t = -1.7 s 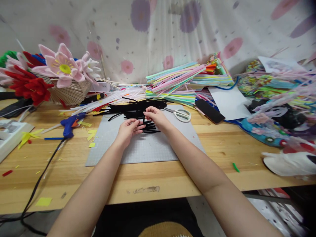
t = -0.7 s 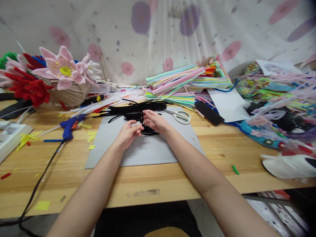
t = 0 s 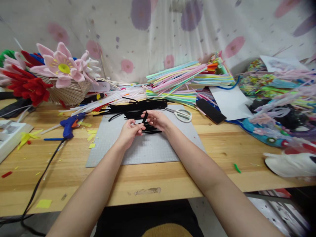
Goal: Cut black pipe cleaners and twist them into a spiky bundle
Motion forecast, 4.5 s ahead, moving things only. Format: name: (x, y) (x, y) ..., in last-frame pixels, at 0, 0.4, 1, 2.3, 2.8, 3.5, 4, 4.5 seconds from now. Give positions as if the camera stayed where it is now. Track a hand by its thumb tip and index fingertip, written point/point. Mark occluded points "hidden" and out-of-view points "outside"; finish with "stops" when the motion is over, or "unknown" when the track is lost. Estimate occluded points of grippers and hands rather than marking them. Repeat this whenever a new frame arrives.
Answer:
left hand: (146, 124)/(135, 123) (148, 126)/(137, 123) (145, 123)/(136, 120) (134, 118)/(131, 118) (141, 122)/(138, 122) (143, 126)/(142, 125) (143, 126)/(142, 123) (146, 130)/(142, 125)
right hand: (146, 112)/(144, 113) (147, 111)/(146, 113) (151, 112)/(150, 113) (147, 115)/(148, 114) (140, 119)/(142, 119) (139, 121)/(142, 121) (141, 118)/(140, 117) (145, 112)/(142, 114)

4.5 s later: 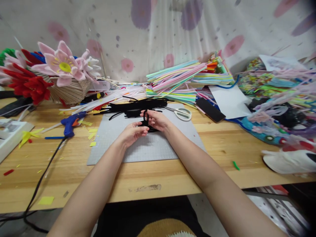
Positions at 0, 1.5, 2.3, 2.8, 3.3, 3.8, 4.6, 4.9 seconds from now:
black pipe cleaner: hidden hidden (143, 112) (140, 115) (141, 116) (142, 119) (144, 118) (148, 117)
left hand: (147, 128)/(142, 123) (141, 124)/(136, 117) (131, 117)/(132, 117) (135, 117)/(134, 117) (137, 118)/(135, 118) (143, 122)/(141, 121) (146, 124)/(143, 123) (148, 125)/(141, 122)
right hand: (145, 110)/(142, 112) (154, 114)/(151, 111) (157, 107)/(154, 106) (146, 111)/(146, 115) (146, 112)/(146, 115) (143, 115)/(146, 115) (146, 111)/(145, 112) (149, 107)/(144, 111)

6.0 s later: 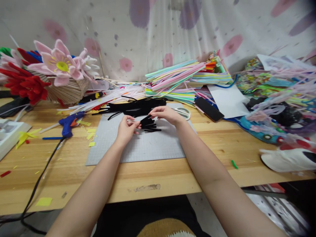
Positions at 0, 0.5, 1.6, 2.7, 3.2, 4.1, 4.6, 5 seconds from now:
black pipe cleaner: hidden hidden (140, 112) (139, 119) (145, 118) (150, 119) (160, 131) (160, 131)
left hand: (141, 122)/(134, 120) (137, 119)/(134, 116) (127, 115)/(128, 116) (143, 122)/(142, 121) (146, 125)/(145, 119) (147, 127)/(142, 121) (131, 118)/(128, 114) (131, 119)/(133, 118)
right hand: (150, 113)/(148, 114) (152, 115)/(150, 114) (151, 108)/(149, 108) (139, 119)/(143, 119) (146, 110)/(142, 112) (149, 112)/(151, 112) (154, 116)/(152, 115) (151, 116)/(149, 116)

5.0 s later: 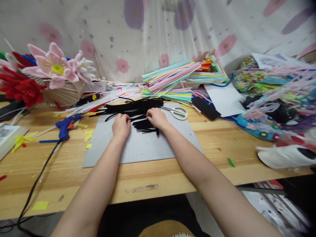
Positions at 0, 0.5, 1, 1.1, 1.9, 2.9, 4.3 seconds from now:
black pipe cleaner: hidden (137, 112) (138, 117) (137, 117) (137, 119) (144, 121) hidden
left hand: (129, 120)/(130, 118) (125, 115)/(126, 114) (135, 118)/(134, 118) (137, 120)/(137, 117) (141, 124)/(140, 116) (145, 129)/(145, 122) (127, 121)/(128, 121)
right hand: (148, 117)/(146, 117) (148, 110)/(145, 111) (141, 114)/(142, 114) (140, 116)/(142, 115) (139, 121)/(143, 121) (141, 114)/(142, 116) (153, 111)/(151, 111)

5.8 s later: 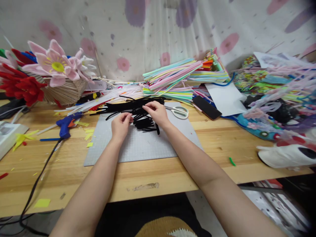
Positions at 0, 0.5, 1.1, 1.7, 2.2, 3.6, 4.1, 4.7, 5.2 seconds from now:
black pipe cleaner: (138, 111) (141, 115) (141, 117) (140, 116) (143, 114) (146, 115) (145, 116) (144, 116) hidden
left hand: (132, 114)/(133, 115) (140, 119)/(141, 120) (143, 123)/(144, 123) (143, 122)/(142, 120) (143, 122)/(140, 119) (144, 125)/(143, 121) (145, 124)/(142, 121) (141, 125)/(136, 120) (131, 117)/(128, 110)
right hand: (143, 107)/(144, 109) (143, 106)/(144, 110) (140, 109)/(142, 112) (142, 109)/(142, 111) (144, 106)/(142, 109) (146, 109)/(146, 108) (146, 109)/(145, 108) (151, 112)/(151, 111) (155, 112)/(152, 111)

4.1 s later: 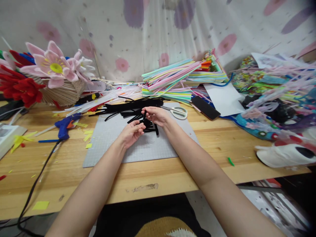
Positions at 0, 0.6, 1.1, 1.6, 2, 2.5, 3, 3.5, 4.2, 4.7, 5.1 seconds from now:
black pipe cleaner: hidden hidden (141, 102) (134, 113) (137, 116) (136, 118) (136, 119) (137, 120) (139, 117) (142, 118) (143, 119)
left hand: (144, 125)/(140, 122) (140, 126)/(134, 121) (130, 118)/(127, 110) (123, 117)/(125, 115) (136, 119)/(137, 119) (140, 122)/(141, 123) (141, 125)/(142, 127) (141, 125)/(141, 127) (141, 125)/(140, 120) stops
right hand: (144, 109)/(144, 109) (150, 113)/(150, 112) (153, 113)/(150, 112) (148, 114)/(144, 113) (140, 115)/(144, 113) (136, 119)/(141, 118) (136, 120)/(140, 119) (137, 121)/(141, 118) (140, 111)/(138, 112) (142, 108)/(138, 113) (143, 109)/(141, 112)

